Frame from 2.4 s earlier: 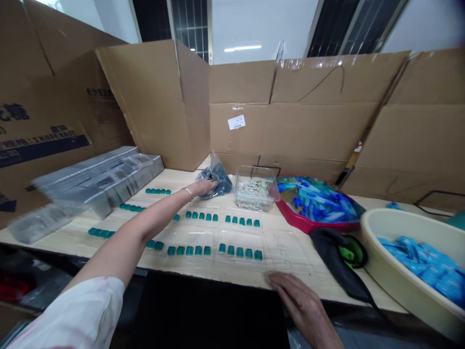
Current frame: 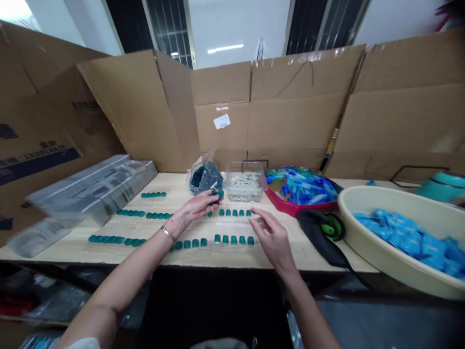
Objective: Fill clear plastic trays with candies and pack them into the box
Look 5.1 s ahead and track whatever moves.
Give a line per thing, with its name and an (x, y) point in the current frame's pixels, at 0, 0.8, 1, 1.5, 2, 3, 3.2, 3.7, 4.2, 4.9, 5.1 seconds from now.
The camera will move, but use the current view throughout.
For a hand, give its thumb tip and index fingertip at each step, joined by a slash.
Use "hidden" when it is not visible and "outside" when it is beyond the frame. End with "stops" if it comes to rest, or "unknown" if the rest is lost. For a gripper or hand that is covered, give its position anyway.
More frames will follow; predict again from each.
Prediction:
handful of green candies: (216, 194) (242, 218) (242, 218) (242, 228) (248, 232) (241, 231) (245, 234) (241, 221) (246, 222) (248, 226) (244, 232)
green square candy: hidden hidden (253, 221) (252, 228) (265, 232) hidden hidden hidden hidden (265, 222) (265, 222)
green square candy: hidden hidden hidden hidden hidden hidden hidden (255, 220) (257, 223) (272, 222) (273, 223)
left hand: (220, 196)/(220, 195) (254, 220)/(252, 222) (253, 222)/(252, 223) (252, 231)/(251, 229) (259, 234)/(256, 233) (238, 214)/(251, 226) (244, 215)/(256, 227) (252, 218)/(251, 218) (254, 223)/(255, 222) (256, 226)/(258, 226) (252, 229)/(253, 230)
right hand: (253, 222)/(251, 213) (254, 222)/(252, 218) (256, 221)/(253, 219) (256, 230)/(255, 227) (271, 232)/(269, 229) (259, 222)/(256, 218) (248, 225)/(247, 223) (259, 220)/(258, 216) (259, 226)/(259, 219) (275, 225)/(274, 219) (277, 226)/(274, 221)

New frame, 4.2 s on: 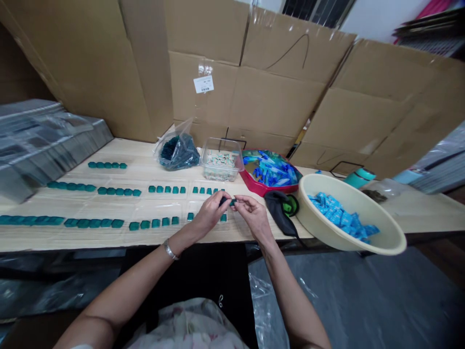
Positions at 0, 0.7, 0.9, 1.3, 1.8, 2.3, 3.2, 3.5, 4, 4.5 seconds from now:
handful of green candies: (222, 201) (225, 204) (219, 209) (213, 209) (222, 213) (219, 205) hidden hidden hidden hidden
green square candy: (232, 202) (247, 201) (246, 201) (240, 206) hidden hidden hidden hidden hidden (241, 207)
green square candy: hidden hidden hidden hidden hidden (232, 203) (236, 204) (239, 206) (243, 209) (243, 212)
left hand: (230, 202)/(231, 201) (232, 204)/(233, 205) (227, 207)/(228, 207) (224, 204)/(226, 206) (227, 204)/(231, 201) (230, 204)/(230, 201) (234, 208)/(237, 208) (236, 209)/(239, 210) (239, 211)/(241, 213) (238, 239)/(241, 246)
right hand: (235, 204)/(235, 197) (249, 203)/(248, 198) (249, 204)/(247, 199) (243, 206)/(237, 207) (233, 210)/(228, 205) (236, 206)/(233, 202) (239, 208)/(235, 202) (240, 210)/(236, 202) (247, 210)/(244, 203) (245, 214)/(242, 212)

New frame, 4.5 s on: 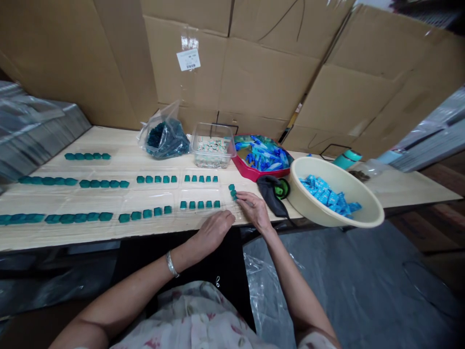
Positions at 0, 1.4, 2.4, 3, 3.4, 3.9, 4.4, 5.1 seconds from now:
handful of green candies: hidden (219, 200) hidden (221, 210) hidden hidden hidden hidden
green square candy: hidden (232, 196) (239, 205) hidden hidden hidden hidden hidden
green square candy: hidden hidden hidden hidden (232, 197) (236, 198) (240, 202) (240, 206)
left hand: (232, 223)/(235, 230) (231, 199)/(230, 193) (233, 223)/(236, 227) (222, 190)/(232, 196) (233, 202)/(233, 196) (236, 203)/(233, 197) (239, 207)/(237, 200) (240, 205)/(236, 207)
right hand: (238, 199)/(235, 197) (236, 196)/(234, 195) (242, 209)/(234, 206) (233, 212)/(229, 203) (235, 203)/(235, 196) (238, 204)/(239, 195) (240, 207)/(244, 201) (243, 211)/(241, 203)

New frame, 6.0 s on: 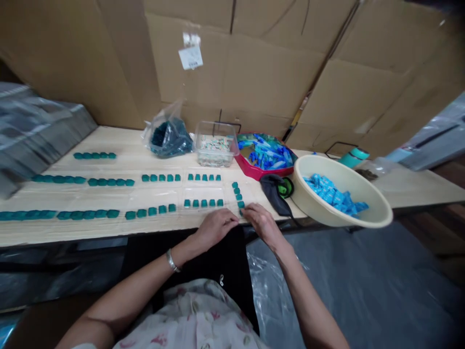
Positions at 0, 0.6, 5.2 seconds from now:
left hand: (239, 222)/(241, 223) (169, 127)/(169, 124) outside

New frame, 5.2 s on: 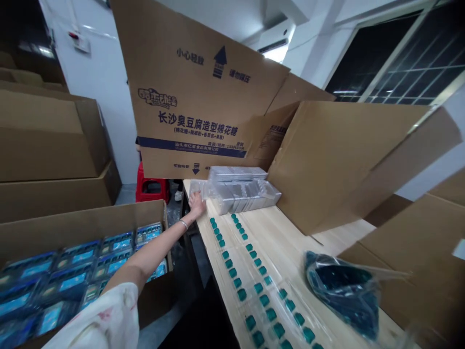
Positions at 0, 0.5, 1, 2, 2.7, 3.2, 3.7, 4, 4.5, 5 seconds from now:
stack of clear plastic trays: (198, 190) (197, 190) (196, 190) (286, 286) (277, 293) (267, 286) (243, 255) (247, 252) (256, 253) (246, 244)

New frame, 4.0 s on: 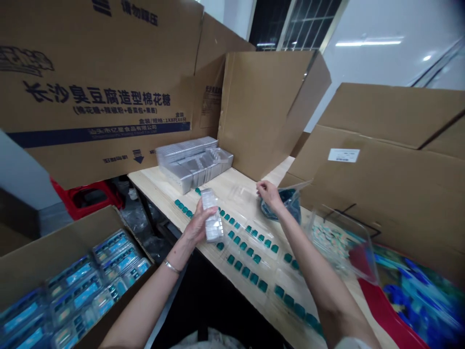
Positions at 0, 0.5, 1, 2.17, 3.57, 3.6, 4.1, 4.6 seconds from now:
stack of clear plastic trays: (212, 214) (220, 212) (210, 208) (212, 206) (221, 208) (222, 208) (227, 211) (216, 205)
clear plastic tray: (246, 201) (236, 201) (236, 201) (236, 201) hidden hidden hidden hidden
left hand: (217, 208)/(211, 196) (231, 210)/(214, 191) (217, 202)/(211, 189) (218, 200)/(213, 189) (230, 204)/(221, 186) (231, 205)/(221, 187) (237, 210)/(225, 190) (223, 199)/(218, 185)
right hand: (252, 185)/(253, 187) (228, 202)/(227, 204) (253, 184)/(255, 185) (262, 184)/(262, 186) (249, 190)/(248, 193) (245, 193)/(243, 196) (233, 201)/(232, 205) (265, 185)/(264, 186)

